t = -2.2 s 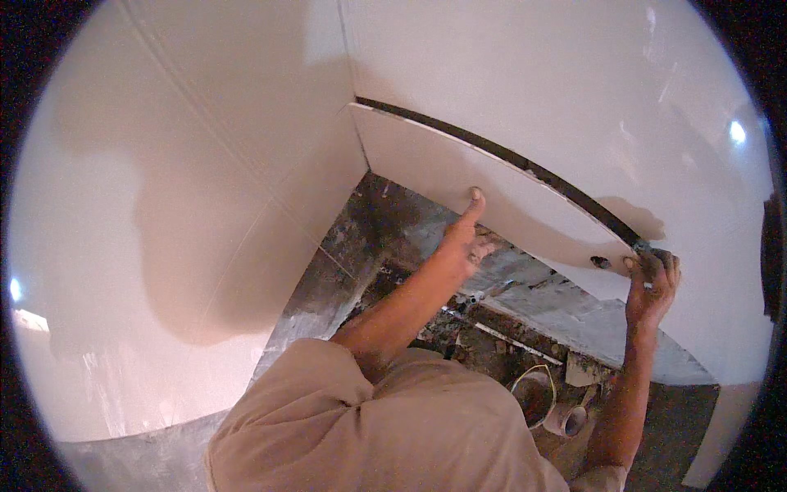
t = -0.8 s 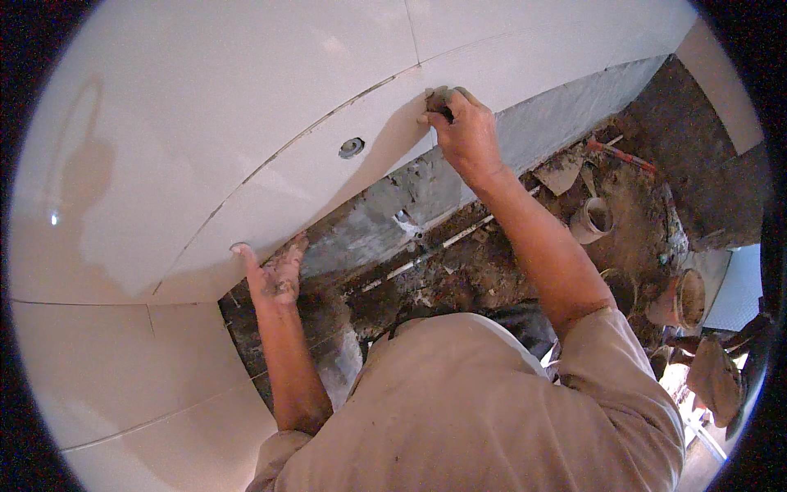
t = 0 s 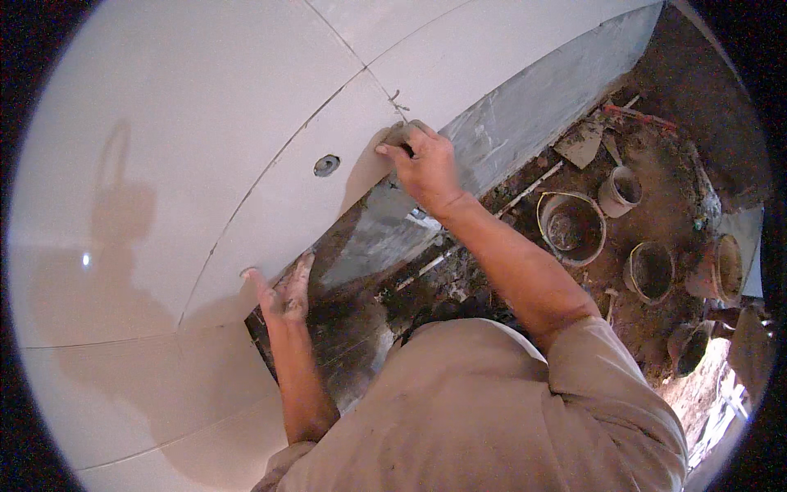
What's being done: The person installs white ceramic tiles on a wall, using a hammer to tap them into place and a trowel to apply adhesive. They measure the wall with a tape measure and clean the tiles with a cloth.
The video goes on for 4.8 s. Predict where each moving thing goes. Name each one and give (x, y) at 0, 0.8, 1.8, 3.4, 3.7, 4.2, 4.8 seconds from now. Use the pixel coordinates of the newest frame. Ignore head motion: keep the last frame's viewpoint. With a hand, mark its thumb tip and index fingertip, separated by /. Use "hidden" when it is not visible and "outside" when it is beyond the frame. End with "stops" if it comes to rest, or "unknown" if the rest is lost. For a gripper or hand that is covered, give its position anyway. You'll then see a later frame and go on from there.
white ceramic tile with round hole: (277, 219) (280, 213) hidden (291, 211) (293, 207) (297, 204) (303, 197)
hammer with wooden handle: hidden hidden (610, 316) (251, 405) (244, 392) (251, 394) (233, 391)
left hand: (246, 270)/(276, 253) (245, 270)/(279, 253) (339, 243)/(346, 260) (277, 261)/(300, 252) (276, 259)/(299, 244) (277, 259)/(298, 248) (288, 254)/(304, 243)
right hand: (383, 149)/(395, 143) (331, 209)/(322, 166) (610, 405)/(610, 409) (413, 432)/(353, 374) (351, 426)/(309, 404) (335, 428)/(306, 407) (358, 434)/(321, 406)

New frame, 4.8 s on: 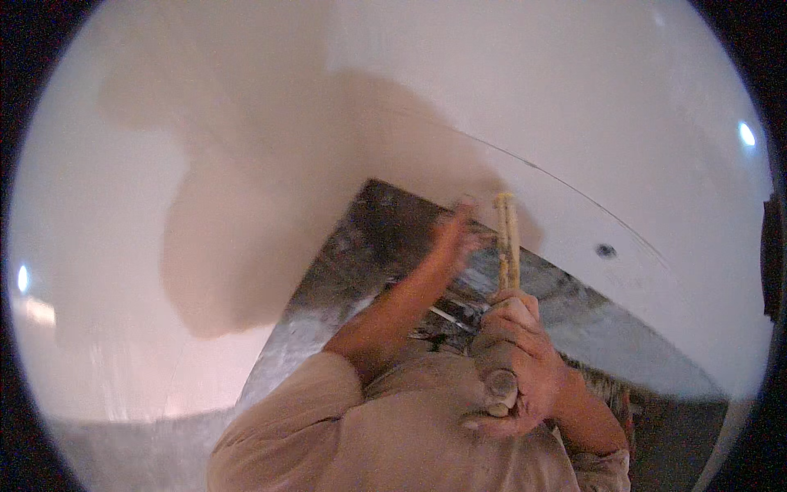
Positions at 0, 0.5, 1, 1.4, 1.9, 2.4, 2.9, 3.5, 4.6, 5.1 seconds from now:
hammer with wooden handle: (508, 295) (572, 344) (553, 329) (568, 324) (549, 314) (527, 322) (553, 324) (481, 283) (443, 238) (476, 241)
left hand: (460, 206)/(466, 213) (443, 187)/(445, 208) (436, 178)/(440, 201) (436, 180)/(445, 202) (445, 184)/(450, 203) (440, 182)/(444, 201) (441, 179)/(453, 199) (452, 211)/(442, 222) (424, 179)/(362, 130) (455, 210)/(419, 169)
right hand: (463, 409)/(468, 362) (506, 414)/(519, 392) (497, 398)/(507, 380) (508, 402)/(520, 383) (492, 396)/(501, 376) (473, 398)/(485, 375) (491, 396)/(507, 372) (453, 398)/(454, 362) (435, 366)/(432, 335) (455, 383)/(456, 345)

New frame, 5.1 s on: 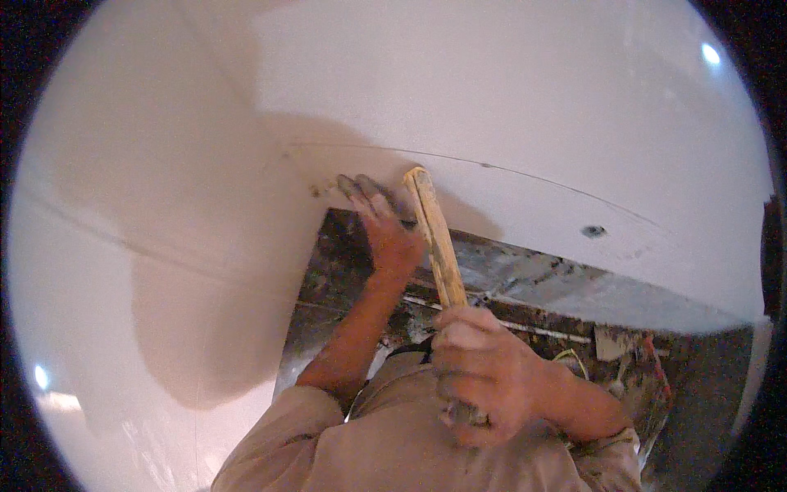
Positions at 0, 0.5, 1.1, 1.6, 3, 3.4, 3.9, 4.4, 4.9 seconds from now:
hammer with wooden handle: (449, 280) (543, 315) (548, 312) (583, 316) (525, 315) (437, 298) (439, 296) (575, 335) (597, 325)
left hand: (428, 215)/(378, 181) (488, 226)/(488, 162) (486, 224)/(481, 157) (480, 224)/(462, 154) (458, 224)/(433, 166) (384, 201)/(317, 144) (389, 202)/(324, 149) (536, 222)/(548, 179) (552, 213)/(572, 182)
right hand: (456, 428)/(450, 391) (495, 425)/(501, 399) (491, 428)/(503, 402) (516, 416)/(533, 390) (481, 416)/(489, 388) (441, 395)/(434, 370) (436, 403)/(433, 379) (502, 422)/(519, 399) (528, 392)/(545, 380)

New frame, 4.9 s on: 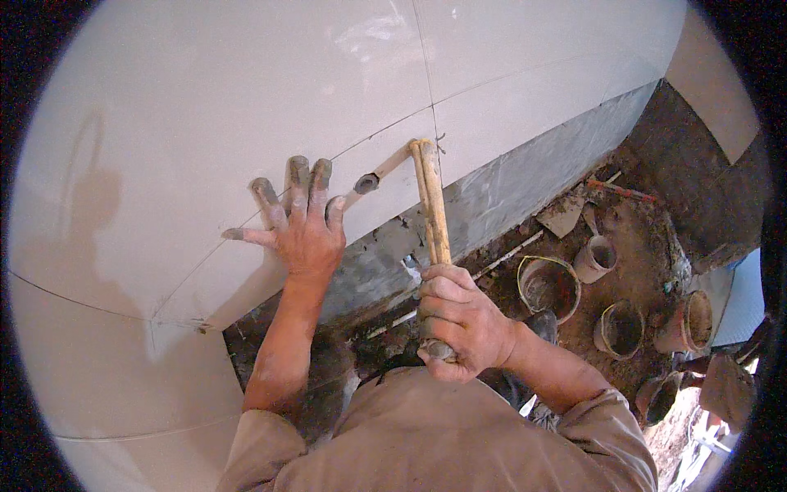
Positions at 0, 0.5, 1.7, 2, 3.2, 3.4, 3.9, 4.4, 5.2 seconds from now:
hammer with wooden handle: (439, 246) (472, 287) hidden hidden hidden hidden hidden hidden (576, 389)
left hand: (336, 200)/(323, 166) (366, 264)/(347, 234) (456, 306)/(450, 295) (502, 270)/(489, 261) (432, 200)/(441, 222) (435, 208)/(449, 219) (449, 349)/(433, 358) (463, 441)/(459, 447) (500, 405)/(487, 404)
right hand: (426, 353)/(429, 333) (452, 351)/(458, 331) (602, 385)/(604, 386) (614, 384)/(621, 381) (631, 254)/(628, 248) (637, 238)/(634, 235) (648, 264)/(644, 263) (625, 251)/(623, 246) (618, 432)/(619, 432)

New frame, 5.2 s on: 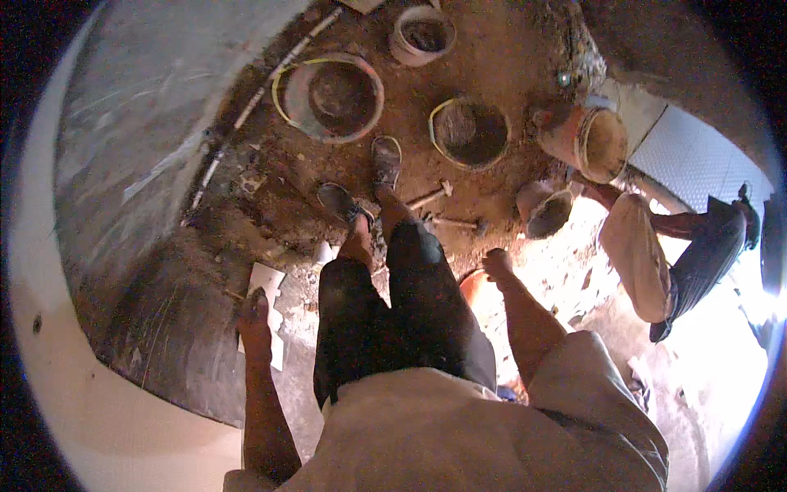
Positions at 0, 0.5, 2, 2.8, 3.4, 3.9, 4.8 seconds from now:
hammer with wooden handle: (430, 197) (430, 197) (347, 156) (213, 238) (126, 305) (115, 290) (117, 264)
left hand: (267, 301)/(263, 293) (289, 327)/(289, 324) (205, 309)/(203, 308) (104, 353)/(96, 363) (80, 333)/(67, 359) (71, 318)/(43, 340) (66, 296)/(36, 327)
right hand: (481, 264)/(484, 262) (443, 191)/(452, 183) (413, 137)/(418, 106) (223, 221)/(243, 186) (174, 345)/(161, 305) (170, 359)/(148, 352) (159, 340)/(136, 330)

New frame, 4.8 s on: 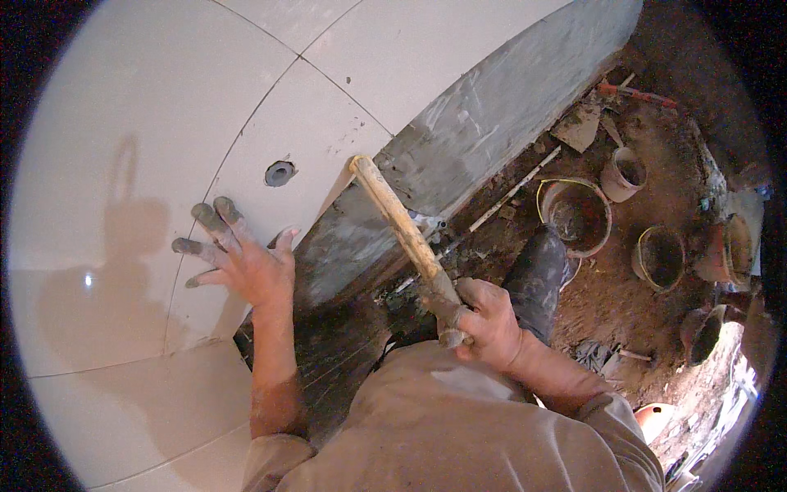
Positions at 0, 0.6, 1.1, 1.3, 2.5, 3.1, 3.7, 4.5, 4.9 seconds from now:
hammer with wooden handle: (413, 244) (410, 242) (400, 236) (397, 230) (342, 260) (396, 281) (640, 349) (620, 344) (618, 339)
left hand: (289, 232)/(222, 209) (292, 229)/(224, 210) (288, 230)/(217, 205) (289, 228)/(220, 199) (236, 315)/(177, 319) (232, 316)/(204, 322) (412, 300)/(407, 277) (569, 266)/(561, 251) (579, 303)/(569, 287)
right hand: (441, 340)/(430, 306) (445, 338)/(426, 306) (440, 333)/(425, 316) (438, 331)/(420, 307) (365, 321)/(354, 297) (423, 325)/(418, 299) (635, 342)/(637, 341) (619, 363)/(619, 366) (617, 398)/(614, 403)

